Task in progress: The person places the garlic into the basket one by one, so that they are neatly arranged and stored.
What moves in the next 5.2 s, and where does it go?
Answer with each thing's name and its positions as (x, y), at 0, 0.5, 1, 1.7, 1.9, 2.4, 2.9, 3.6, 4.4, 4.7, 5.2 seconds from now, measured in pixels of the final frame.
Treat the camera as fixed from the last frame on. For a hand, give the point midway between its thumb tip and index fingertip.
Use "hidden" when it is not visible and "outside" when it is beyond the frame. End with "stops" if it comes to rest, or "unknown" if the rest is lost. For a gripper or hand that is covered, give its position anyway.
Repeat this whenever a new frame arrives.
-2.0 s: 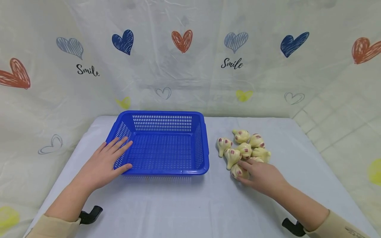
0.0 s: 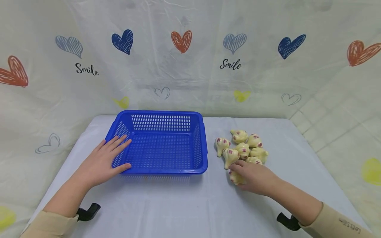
garlic bulb: (236, 177) (234, 176) (231, 175) (232, 176) (233, 174) (234, 164) (222, 142) (191, 127) (185, 133) stops
right hand: (239, 178) (242, 175) (239, 172) (236, 170) (238, 168) (243, 157) (231, 135) (198, 121) (189, 128) stops

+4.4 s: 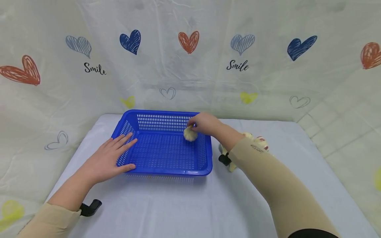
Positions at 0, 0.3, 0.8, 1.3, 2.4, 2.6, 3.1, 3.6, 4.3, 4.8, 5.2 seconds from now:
right hand: (194, 129) (195, 129) (195, 129) (196, 126) (235, 151) (239, 155) (239, 159) (239, 162) (239, 163) (234, 163) (229, 169)

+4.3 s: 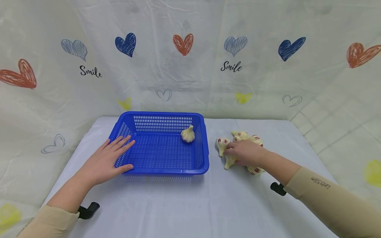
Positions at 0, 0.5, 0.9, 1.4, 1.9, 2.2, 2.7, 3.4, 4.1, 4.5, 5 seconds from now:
garlic bulb: (230, 160) (227, 160) (223, 166) (223, 164) (224, 162) (224, 162) (225, 162) (226, 164) (228, 159) (228, 151) (224, 144)
right hand: (235, 161) (230, 161) (225, 167) (225, 163) (228, 160) (227, 158) (224, 159) (226, 161) (231, 154) (233, 145) (229, 136)

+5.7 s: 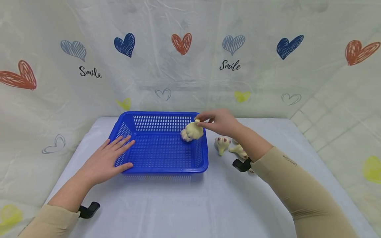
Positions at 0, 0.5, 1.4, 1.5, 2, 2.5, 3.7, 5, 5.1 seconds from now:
garlic bulb: (194, 130) (187, 140) (186, 148) stops
right hand: (201, 124) (191, 136) (190, 142) (190, 142) (192, 142) (193, 142) (202, 134) (260, 163) (262, 163)

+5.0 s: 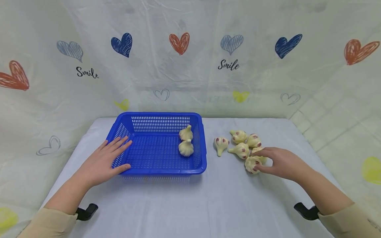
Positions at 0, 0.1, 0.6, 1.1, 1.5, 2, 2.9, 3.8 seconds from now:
garlic bulb: (253, 165) (253, 165) (253, 166) (251, 167) (251, 168) (247, 168) (229, 167) (227, 165)
right hand: (259, 163) (261, 164) (260, 166) (257, 169) (255, 170) (248, 170) (233, 169) (236, 162)

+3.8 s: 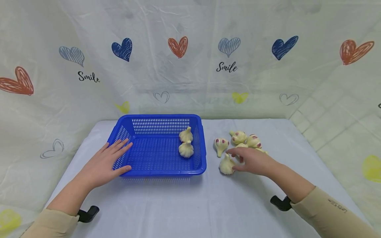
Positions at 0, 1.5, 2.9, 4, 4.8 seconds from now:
garlic bulb: (227, 165) (229, 157) (195, 140) (186, 163) (185, 164)
right hand: (235, 162) (233, 151) (200, 134) (190, 160) (189, 162)

